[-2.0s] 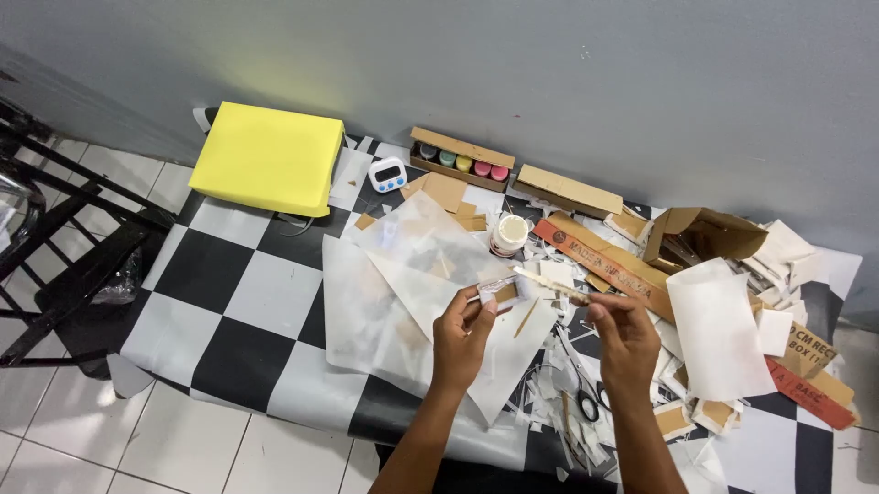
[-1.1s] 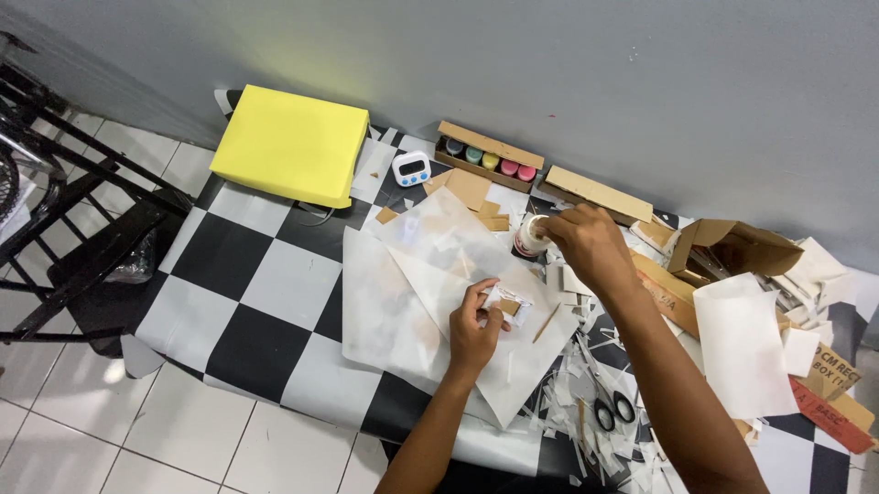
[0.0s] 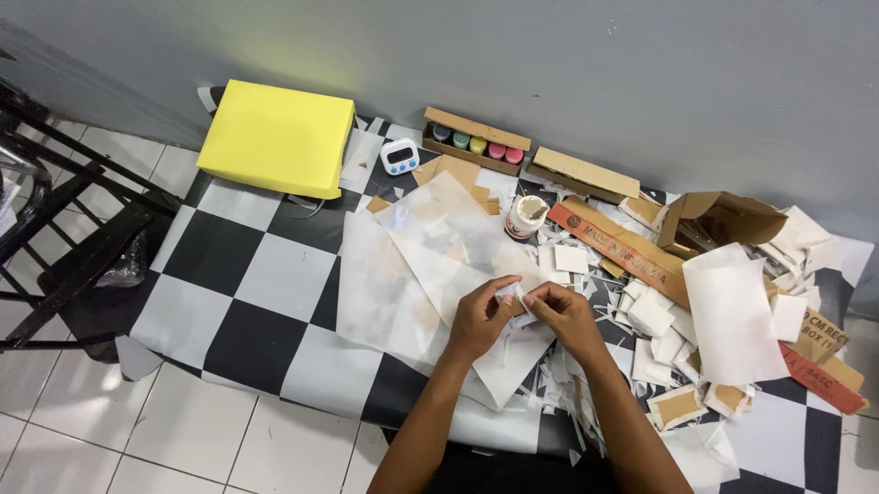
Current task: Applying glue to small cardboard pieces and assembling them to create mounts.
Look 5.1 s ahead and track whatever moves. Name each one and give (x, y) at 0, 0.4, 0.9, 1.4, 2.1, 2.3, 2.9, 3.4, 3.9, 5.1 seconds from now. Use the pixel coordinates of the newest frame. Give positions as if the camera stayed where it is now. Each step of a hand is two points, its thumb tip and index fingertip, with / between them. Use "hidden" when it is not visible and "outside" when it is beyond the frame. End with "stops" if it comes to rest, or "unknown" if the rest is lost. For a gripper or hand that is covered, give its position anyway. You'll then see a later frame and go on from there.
left hand: (506, 300)/(518, 281) (502, 296)/(517, 281) (508, 289)/(508, 287) (506, 287)/(507, 285) (504, 298)/(503, 295) (505, 294)/(504, 290) stops
right hand: (524, 301)/(524, 303) (518, 305)/(522, 304) (516, 303)/(517, 302) (515, 305)/(517, 299) (532, 297)/(533, 287) (534, 291)/(532, 281) (521, 290)/(523, 279) (538, 287)/(523, 280) (533, 293)/(533, 273) (530, 293)/(535, 274)

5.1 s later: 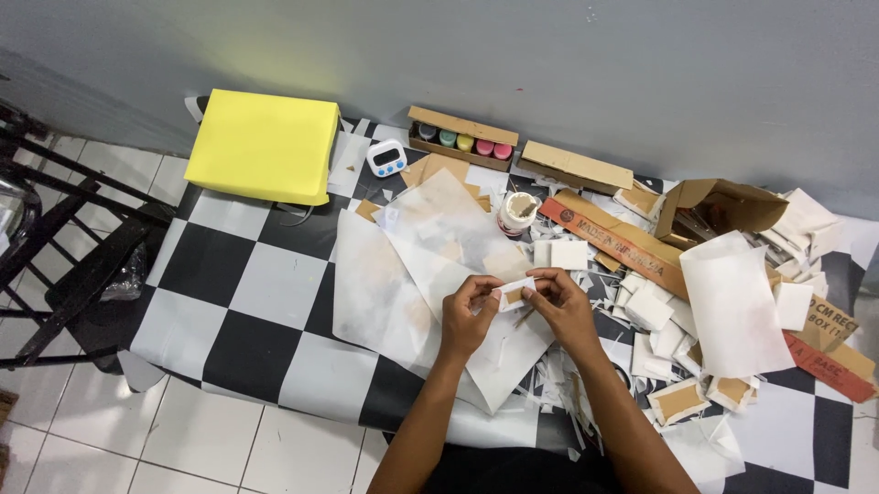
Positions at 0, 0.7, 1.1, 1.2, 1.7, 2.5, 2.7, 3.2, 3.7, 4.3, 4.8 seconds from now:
paper-wrapped cardboard mount: (515, 295) (553, 275) (569, 262) (568, 262) (573, 255) (604, 278) stops
long translucent paper sheet: (430, 281) (430, 281) (430, 281) (430, 281) (430, 281) (415, 284) (412, 281) (412, 283) (396, 288) (371, 291) (362, 299)
square brown cardboard piece: hidden hidden hidden hidden hidden (514, 269) (514, 269) (548, 268) (534, 304) stops
left hand: (496, 292)/(498, 285) (496, 290)/(500, 273) (498, 286)/(504, 275) (504, 287)/(506, 282) (498, 279)/(514, 289) (414, 317)/(407, 299) (424, 323)/(398, 294) (430, 331)/(403, 295) (411, 331)/(386, 298) (377, 321)/(364, 307) (356, 337)/(371, 316)
right hand: (522, 292)/(527, 273) (572, 282)/(573, 268) (595, 287)/(576, 272) (584, 293)/(574, 274) (578, 273)/(582, 243) (584, 290)/(605, 250) (552, 293)/(555, 265) (580, 272)/(577, 254) (542, 331)/(537, 316) (526, 341)/(531, 332) (487, 287)/(497, 244)

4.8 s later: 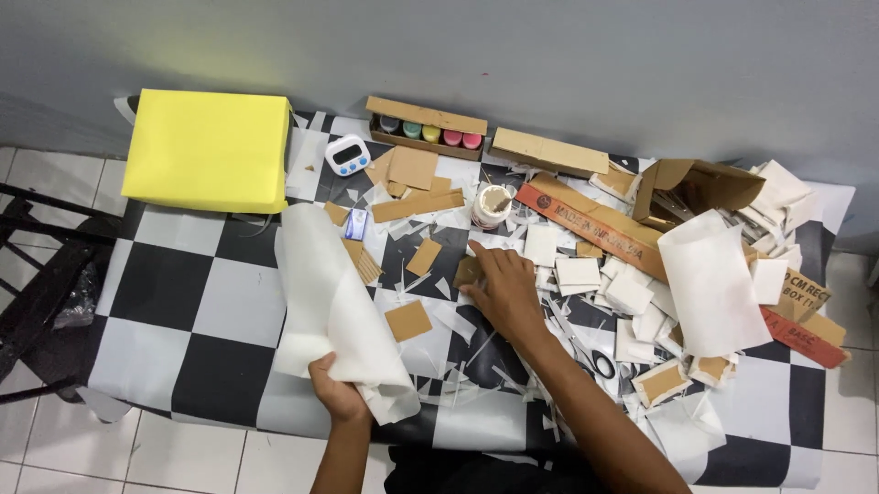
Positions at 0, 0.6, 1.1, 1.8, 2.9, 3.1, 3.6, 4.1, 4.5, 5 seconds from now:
long translucent paper sheet: (336, 309) (331, 319) (350, 313) (476, 346) (469, 349) (467, 347) (458, 338) (442, 338) stops
square brown cardboard piece: (523, 308) (553, 316) stops
small dark cardboard piece: (468, 272) (426, 334) (470, 335) (560, 321) (575, 316) (574, 309) (550, 282) stops
rectangular brown cardboard piece: (408, 321) (408, 322) (482, 331) (571, 318) (582, 316) (583, 312) (567, 304) (587, 306) (610, 296) (580, 317)
left hand: (331, 356)/(345, 330) (334, 352)/(326, 332) (398, 357)/(384, 339) (507, 367)/(494, 331) (524, 303)/(522, 274) (547, 333)/(513, 287) (513, 370)/(522, 313) (460, 362)/(477, 314) (445, 337)/(410, 313) (443, 321)/(436, 310)
right hand: (463, 290)/(470, 245) (423, 340)/(427, 326) (484, 346)/(474, 337) (580, 321)/(575, 335) (583, 329)/(575, 318) (586, 323)/(578, 312) (573, 315)/(571, 284) (597, 310)/(595, 303) (619, 306)/(626, 293) (600, 321)/(594, 314)

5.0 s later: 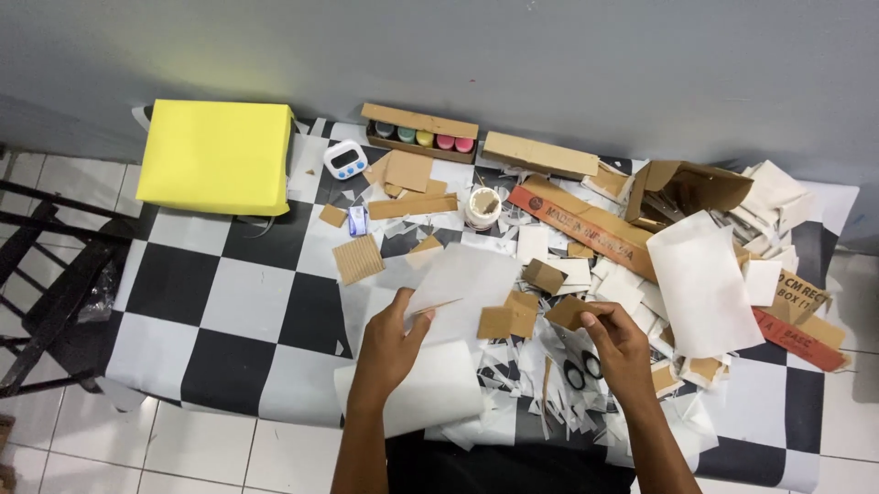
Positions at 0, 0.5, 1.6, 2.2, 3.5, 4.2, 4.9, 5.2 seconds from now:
long translucent paper sheet: (429, 336) (485, 344) (488, 388) (286, 316) (255, 304) stops
rectangular brown cardboard piece: (570, 313) (557, 305) (743, 385) (500, 363) (789, 306) (647, 402) (552, 373) (545, 326)
angular translucent paper sheet: (702, 284) (702, 284) (702, 284) (702, 284) (350, 266) (362, 273) stops
white translucent paper sheet: hidden hidden hidden hidden (764, 275) (486, 302) (477, 302) (474, 296)
left hand: (429, 314)/(424, 304) (452, 364)/(448, 323) (274, 316)/(245, 330) (370, 292)/(364, 268) (300, 300)/(236, 330) (476, 309)/(471, 298) (488, 317)/(449, 274) (502, 321)/(494, 293)
right hand: (586, 316)/(581, 309) (575, 308)/(571, 301) (762, 386)/(758, 385) (513, 370)/(507, 361) (807, 323)/(807, 325) (656, 399)/(653, 388) (567, 368)/(556, 366) (562, 325)/(562, 322)

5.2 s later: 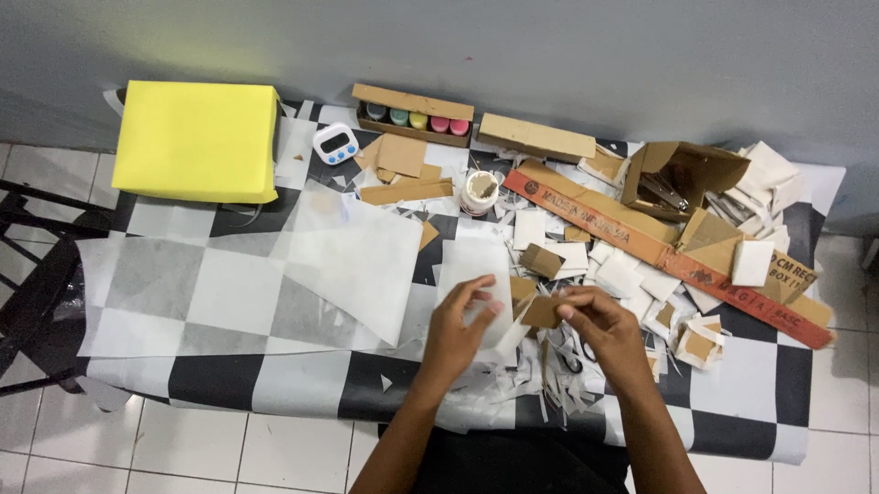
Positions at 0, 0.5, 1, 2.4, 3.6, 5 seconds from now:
rectangular brown cardboard piece: (544, 312) (590, 286) (537, 329) (508, 294) (501, 287) (509, 321)
small translucent paper square: (511, 338) (525, 356) (500, 308) (488, 269) (502, 261) (496, 291)
left hand: (501, 308)/(492, 280) (528, 350)/(513, 330) (484, 312)/(478, 299) (478, 284)/(485, 270) (491, 286)/(490, 256) (509, 314)/(506, 286)
right hand: (562, 310)/(561, 308) (600, 296)/(605, 286) (546, 323)/(552, 305) (527, 294)/(536, 288) (517, 288)/(527, 266) (521, 307)/(517, 313)

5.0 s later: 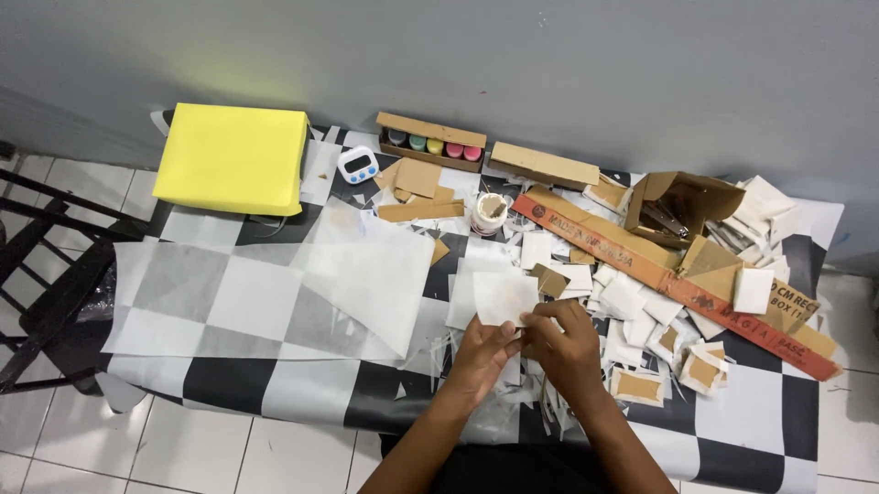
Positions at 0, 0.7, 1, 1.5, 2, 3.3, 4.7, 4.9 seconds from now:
rectangular brown cardboard piece: (516, 329) (464, 286) (465, 266) (454, 260) (453, 255) (473, 254) (510, 283) (506, 289)
small translucent paper square: (505, 298) (552, 306) (533, 276) (539, 299) stops
black-handled scissors: hidden hidden hidden hidden hidden (572, 369) (564, 343) (552, 350)
left hand: (517, 322)/(514, 297) (480, 301)/(468, 284) (485, 277)/(472, 250) (447, 253)/(458, 238) (431, 244)/(472, 230) (482, 254)/(480, 253) (524, 300)/(513, 291) (521, 304)/(517, 289)
right hand: (529, 316)/(524, 321) (570, 313)/(576, 295) (525, 272)/(535, 240) (501, 211)/(502, 208) (498, 212)/(495, 207) (548, 238)/(553, 210) (552, 364)/(543, 327) (542, 374)/(528, 327)

